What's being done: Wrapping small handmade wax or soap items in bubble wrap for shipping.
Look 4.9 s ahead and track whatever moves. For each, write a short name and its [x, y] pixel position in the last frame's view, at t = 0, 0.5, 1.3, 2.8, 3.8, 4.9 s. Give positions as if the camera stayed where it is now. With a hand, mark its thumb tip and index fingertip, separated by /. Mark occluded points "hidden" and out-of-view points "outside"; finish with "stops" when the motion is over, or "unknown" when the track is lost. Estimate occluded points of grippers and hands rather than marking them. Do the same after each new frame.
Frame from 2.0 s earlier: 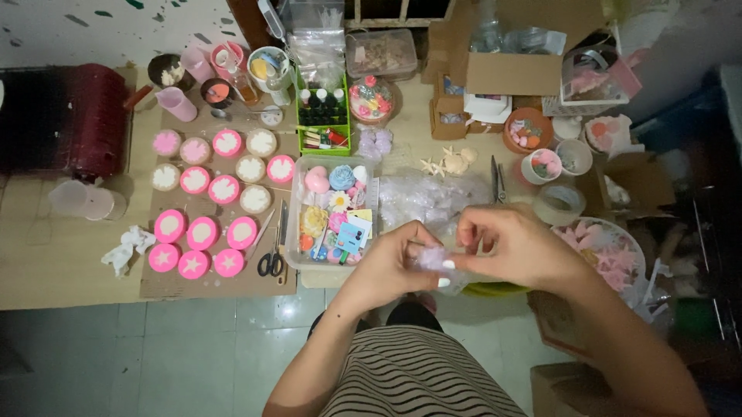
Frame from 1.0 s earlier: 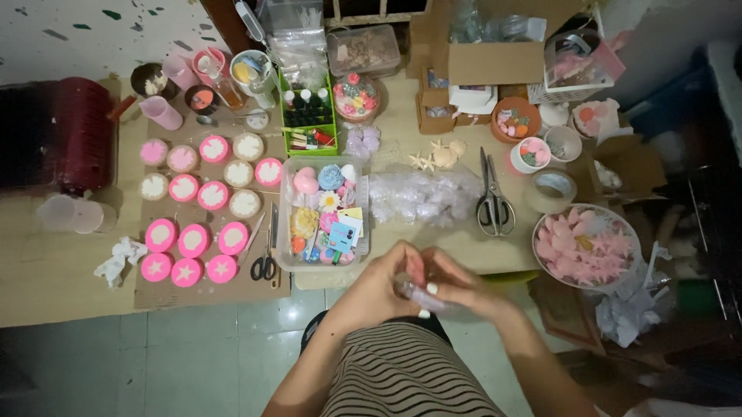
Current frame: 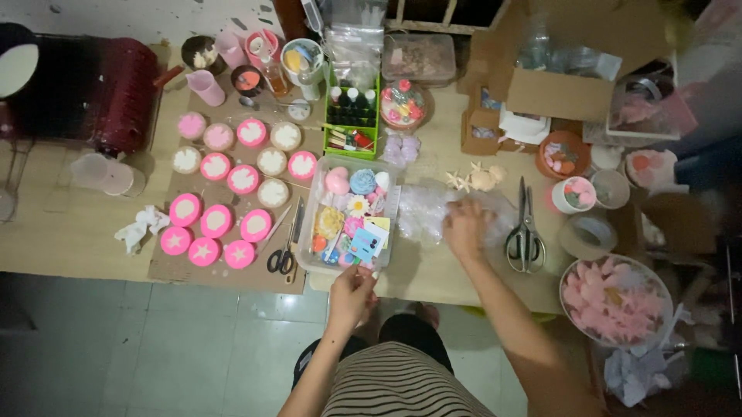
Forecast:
lilac wax shell: hidden hidden [414, 123] [401, 244] [401, 253] [410, 261]
bubble wrap sheet: hidden [428, 206] [368, 226] [400, 266] [402, 272] [407, 262]
left hand: [373, 277]/[372, 279] [377, 261]/[375, 261] [362, 223]/[365, 217] [395, 271]/[413, 224] [388, 266]/[412, 229] [397, 270]/[413, 250]
right hand: [451, 216]/[450, 199] [438, 205]/[435, 196] [416, 127]/[424, 125] [413, 245]/[411, 220] [435, 286]/[416, 268] [419, 267]/[426, 260]

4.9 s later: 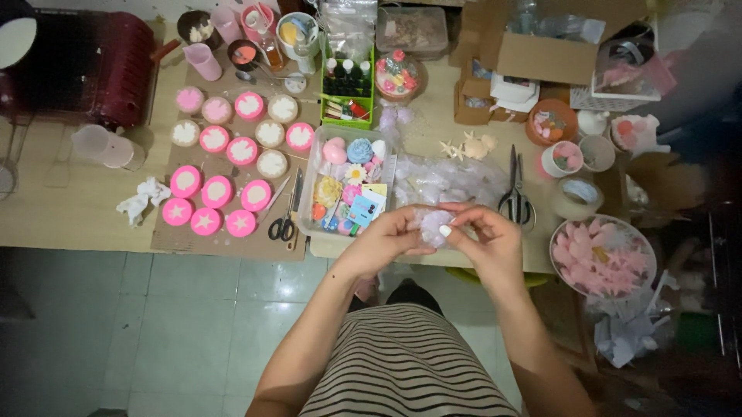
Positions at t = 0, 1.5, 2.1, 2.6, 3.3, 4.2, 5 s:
lilac wax shell: [436, 227] [380, 265] [468, 246] [486, 222] [503, 212] [499, 202] [499, 212]
bubble wrap sheet: [434, 228] [382, 264] [470, 249] [489, 222] [509, 216] [500, 199] [501, 212]
left hand: [423, 237]/[438, 218] [366, 264]/[368, 259] [461, 239]/[483, 220] [478, 205]/[496, 196] [504, 237]/[515, 200] [507, 222]/[499, 146] [502, 232]/[501, 152]
right hand: [446, 232]/[453, 225] [432, 216]/[433, 213] [509, 307]/[511, 290] [504, 220]/[514, 194] [530, 196]/[517, 186] [518, 223]/[538, 173] [562, 204]/[569, 189]

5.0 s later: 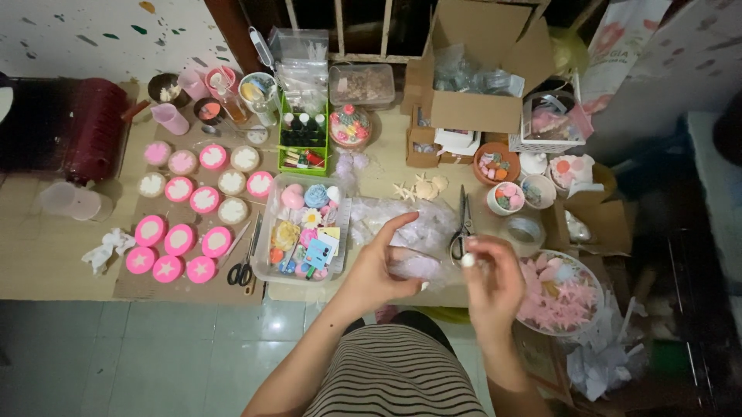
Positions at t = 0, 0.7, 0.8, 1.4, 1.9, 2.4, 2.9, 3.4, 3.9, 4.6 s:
lilac wax shell: [415, 268] [404, 285] [424, 252] hidden hidden hidden hidden hidden hidden hidden
bubble wrap sheet: [417, 268] [404, 286] [424, 253] hidden hidden hidden hidden hidden hidden hidden
bubble wrap sheet: hidden hidden hidden hidden [386, 217] [361, 237] [315, 287] [328, 275] [327, 277] [333, 216]
left hand: [418, 287]/[416, 214] [402, 309]/[398, 249] [388, 298]/[378, 255] [329, 266]/[331, 269] [343, 267]/[346, 266] [363, 245]/[363, 237] [302, 278]/[300, 273] [314, 267]/[315, 263] [309, 263]/[312, 261] [328, 215]/[327, 190]
right hand: [469, 261]/[473, 247] [416, 291]/[414, 274] [434, 258]/[434, 250] [411, 212]/[418, 197] [394, 216]/[389, 209] [385, 235]/[370, 220] [376, 182]/[368, 175] [350, 232]/[343, 215] [355, 234]/[351, 222] [367, 155]/[374, 149]

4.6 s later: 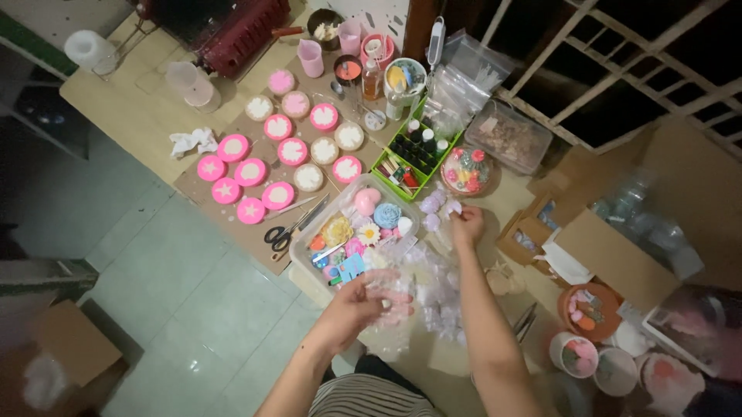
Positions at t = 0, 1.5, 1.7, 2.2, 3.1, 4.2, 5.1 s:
lilac wax shell: [453, 208] [422, 361] [420, 378] [430, 372] [434, 387] [359, 329] [324, 312]
bubble wrap sheet: [388, 310] [413, 378] [409, 390] [419, 388] [432, 387] [359, 329] [325, 314]
left hand: [384, 309]/[398, 275] [411, 395]/[450, 348] [403, 401]/[450, 357] [420, 384]/[441, 357] [417, 386]/[440, 370] [344, 322]/[353, 314] [312, 311]/[318, 306]
right hand: [451, 212]/[461, 211] [440, 368]/[458, 349] [460, 370]/[493, 325] [436, 410]/[463, 402] outside [374, 359]/[373, 361] [349, 347]/[342, 352]

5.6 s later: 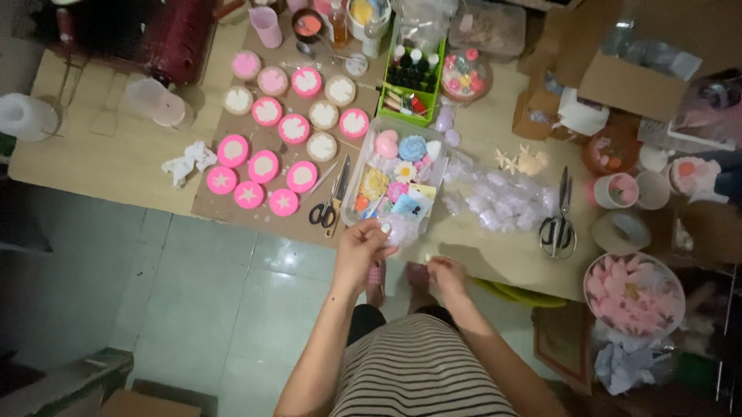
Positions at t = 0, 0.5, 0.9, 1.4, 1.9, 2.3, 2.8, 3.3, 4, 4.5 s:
lilac wax shell: [399, 231] [458, 239] [529, 249] [561, 264] [565, 265] [559, 253] [566, 255] [577, 263] [566, 276] [509, 228]
bubble wrap sheet: [400, 231] [461, 241] [530, 250] [564, 267] [569, 269] [564, 259] [568, 261] [579, 266] [568, 279] [509, 229]
left hand: [385, 230]/[388, 223] [447, 235]/[448, 226] [521, 242]/[525, 237] [549, 253]/[552, 247] [561, 288]/[556, 263] [556, 275]/[548, 253] [558, 277]/[559, 255] [566, 282]/[563, 262] [566, 296]/[573, 250] [503, 265]/[488, 223]
right hand: [430, 264]/[429, 259] [518, 315]/[522, 302] [582, 282]/[598, 265] [587, 273]/[604, 255] [606, 276]/[592, 251] [618, 273]/[591, 234] [611, 253]/[605, 209] [603, 251]/[606, 245] [572, 249]/[569, 232] [521, 234]/[523, 222]

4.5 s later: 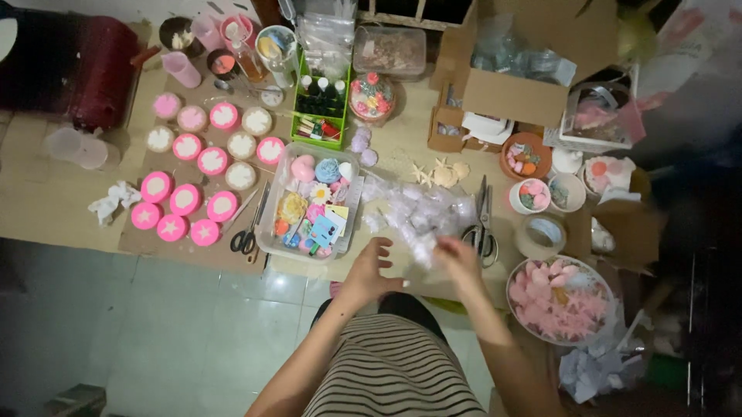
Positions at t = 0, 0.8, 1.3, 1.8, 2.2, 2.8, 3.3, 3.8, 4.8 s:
lilac wax shell: [368, 158] [368, 158] [368, 158] [366, 148] [372, 167] [354, 196] [352, 201] [347, 203] [347, 205]
bubble wrap sheet: hidden [359, 180] [348, 208] [340, 203] [337, 189] [335, 210] [330, 220] [330, 226] [334, 225]
left hand: [403, 284]/[388, 244] [328, 230]/[354, 238] [345, 211]/[346, 197] [333, 207]/[333, 191] [330, 197]/[334, 153] [331, 207]/[337, 165] [325, 217]/[334, 171] [330, 222]/[334, 178] [324, 203]/[341, 192]
right hand: [435, 253]/[438, 242] [375, 199]/[365, 191] [354, 194]/[348, 181] [362, 148]/[370, 141] [372, 148]/[367, 135] [351, 186]/[347, 176] [349, 194]/[346, 183] [350, 170]/[351, 132] [361, 234]/[340, 218]

